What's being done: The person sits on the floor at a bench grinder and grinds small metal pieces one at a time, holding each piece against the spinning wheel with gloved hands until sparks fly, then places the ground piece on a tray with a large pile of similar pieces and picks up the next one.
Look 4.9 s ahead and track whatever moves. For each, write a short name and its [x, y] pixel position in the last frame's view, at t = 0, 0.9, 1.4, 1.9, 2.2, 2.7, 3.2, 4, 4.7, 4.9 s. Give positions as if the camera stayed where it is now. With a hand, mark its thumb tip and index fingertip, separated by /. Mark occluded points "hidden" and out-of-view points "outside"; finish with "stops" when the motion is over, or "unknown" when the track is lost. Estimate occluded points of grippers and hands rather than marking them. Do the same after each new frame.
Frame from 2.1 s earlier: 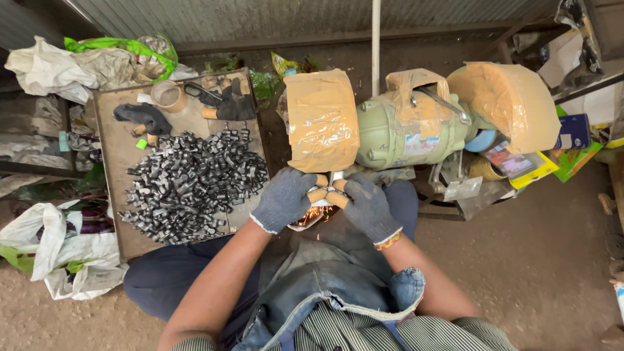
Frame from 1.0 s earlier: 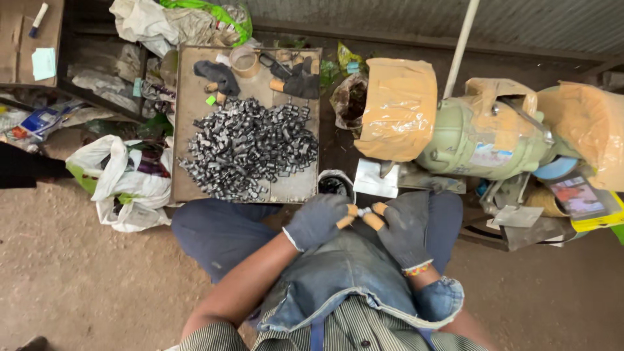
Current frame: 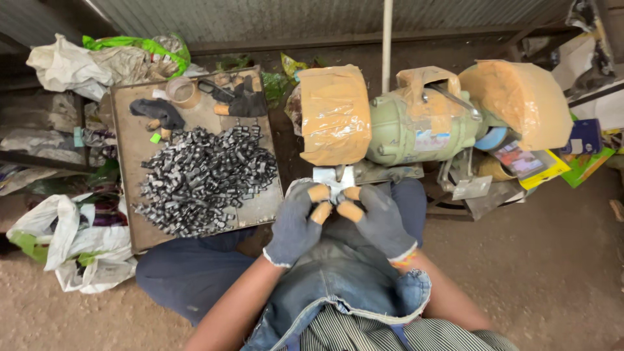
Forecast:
small dark metal piece: [336, 198] [333, 185] [336, 218] hidden hidden hidden hidden hidden hidden hidden
small dark metal piece: hidden hidden hidden hidden hidden [271, 208] [335, 186] [332, 184] hidden hidden
left hand: [327, 208]/[325, 192] [321, 193]/[318, 184] [324, 229]/[320, 217] [247, 205]/[248, 197] [259, 210]/[252, 198] [279, 211]/[268, 191] [328, 195]/[320, 174] [324, 194]/[321, 184] [238, 214]/[238, 216] [238, 213]/[237, 210]
right hand: [340, 207]/[344, 197] [336, 195]/[339, 185] [337, 225]/[337, 217] [333, 228]/[336, 216] [332, 231]/[337, 219] [324, 230]/[324, 217] [342, 198]/[342, 192] [332, 193]/[345, 179] [338, 227]/[341, 218] [336, 226]/[340, 215]

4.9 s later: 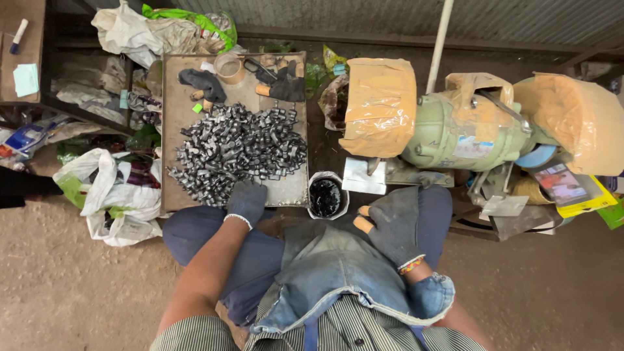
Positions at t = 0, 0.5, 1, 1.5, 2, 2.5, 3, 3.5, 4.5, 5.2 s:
small dark metal piece: hidden [330, 213] [371, 182] [368, 182] [363, 178] hidden hidden hidden hidden hidden
small dark metal piece: hidden hidden hidden hidden hidden hidden [321, 208] [372, 182] [365, 179] hidden
left hand: [264, 193]/[264, 190] [324, 211]/[325, 198] [365, 185]/[362, 164] [356, 187]/[355, 177] [350, 187]/[347, 175] [297, 200]/[295, 198] [321, 214]/[319, 198] [366, 184]/[357, 164] [350, 184]/[349, 176] [276, 203]/[273, 200]
right hand: [358, 221]/[364, 212] [340, 232]/[340, 204] [371, 192]/[380, 184] [369, 187]/[374, 177] [361, 182]/[377, 173] [363, 226]/[360, 222] [352, 231]/[356, 212] [372, 194]/[381, 184] [360, 188]/[377, 177] [368, 231]/[360, 224]

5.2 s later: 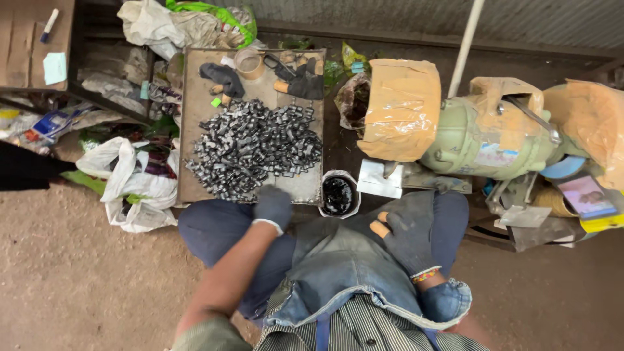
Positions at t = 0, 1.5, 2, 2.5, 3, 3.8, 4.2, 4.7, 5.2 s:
small dark metal piece: hidden [386, 184] [382, 181] [367, 209] hidden hidden hidden hidden hidden
left hand: [290, 200]/[287, 197] [372, 188]/[374, 180] [368, 186]/[369, 177] [356, 217]/[354, 204] [287, 184]/[285, 181] [376, 194]/[371, 168] [383, 186]/[383, 171] [372, 189]/[372, 177] [366, 191]/[362, 184]
right hand: [381, 233]/[373, 226] [383, 195]/[392, 181] [377, 191]/[390, 180] [374, 218]/[385, 210] [365, 226]/[371, 219] [388, 199]/[396, 186] [388, 193]/[390, 186] [381, 189]/[393, 180] [377, 192]/[395, 183]

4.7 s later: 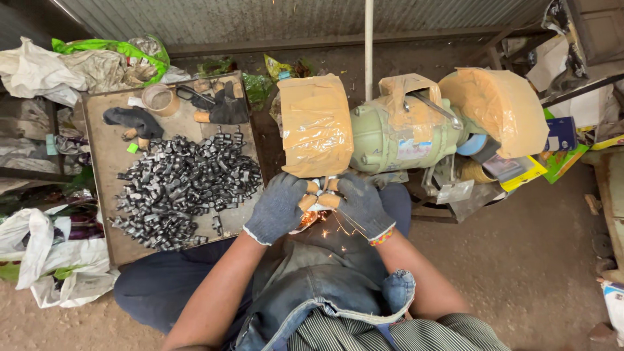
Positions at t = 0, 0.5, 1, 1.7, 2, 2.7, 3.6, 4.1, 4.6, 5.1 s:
small dark metal piece: [217, 225] [217, 225] [217, 225] [217, 225] [217, 225] [217, 225] [210, 213] [317, 222] [323, 193] [319, 192]
left hand: [311, 201]/[309, 189] [307, 204]/[301, 198] [228, 214]/[208, 207] [312, 204]/[308, 183] [320, 198]/[316, 182] [302, 199]/[304, 190] [226, 202]/[202, 205] [316, 227]/[310, 205] [318, 199]/[316, 186] [308, 203]/[309, 190]
right hand: [320, 198]/[330, 187] [316, 202]/[332, 190] [323, 237]/[325, 228] [331, 203]/[336, 190] [327, 201]/[333, 192] [319, 201]/[335, 191] [327, 241]/[324, 234] [319, 225]/[320, 209] [326, 204]/[324, 200] [321, 200]/[331, 187]

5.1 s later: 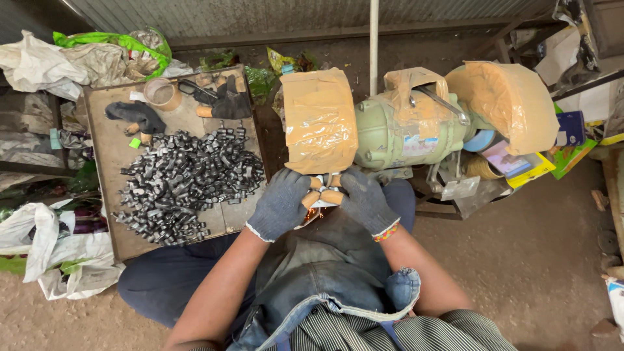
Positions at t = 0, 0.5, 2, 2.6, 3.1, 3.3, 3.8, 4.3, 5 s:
small dark metal piece: hidden hidden [327, 186] [320, 188] [315, 220] hidden hidden hidden hidden
left hand: [311, 199]/[312, 186] [313, 207]/[301, 197] [322, 193]/[319, 179] [310, 196]/[309, 184] [305, 228]/[296, 219] [215, 188]/[192, 186] [238, 190]/[236, 185] [319, 193]/[307, 175] [307, 195]/[307, 183]
right hand: [325, 195]/[334, 183] [325, 204]/[336, 190] [328, 197]/[335, 188] [322, 195]/[333, 182] [323, 224]/[329, 212] [327, 228]/[326, 220] [314, 239]/[318, 210] [335, 199]/[339, 190] [323, 196]/[329, 183]

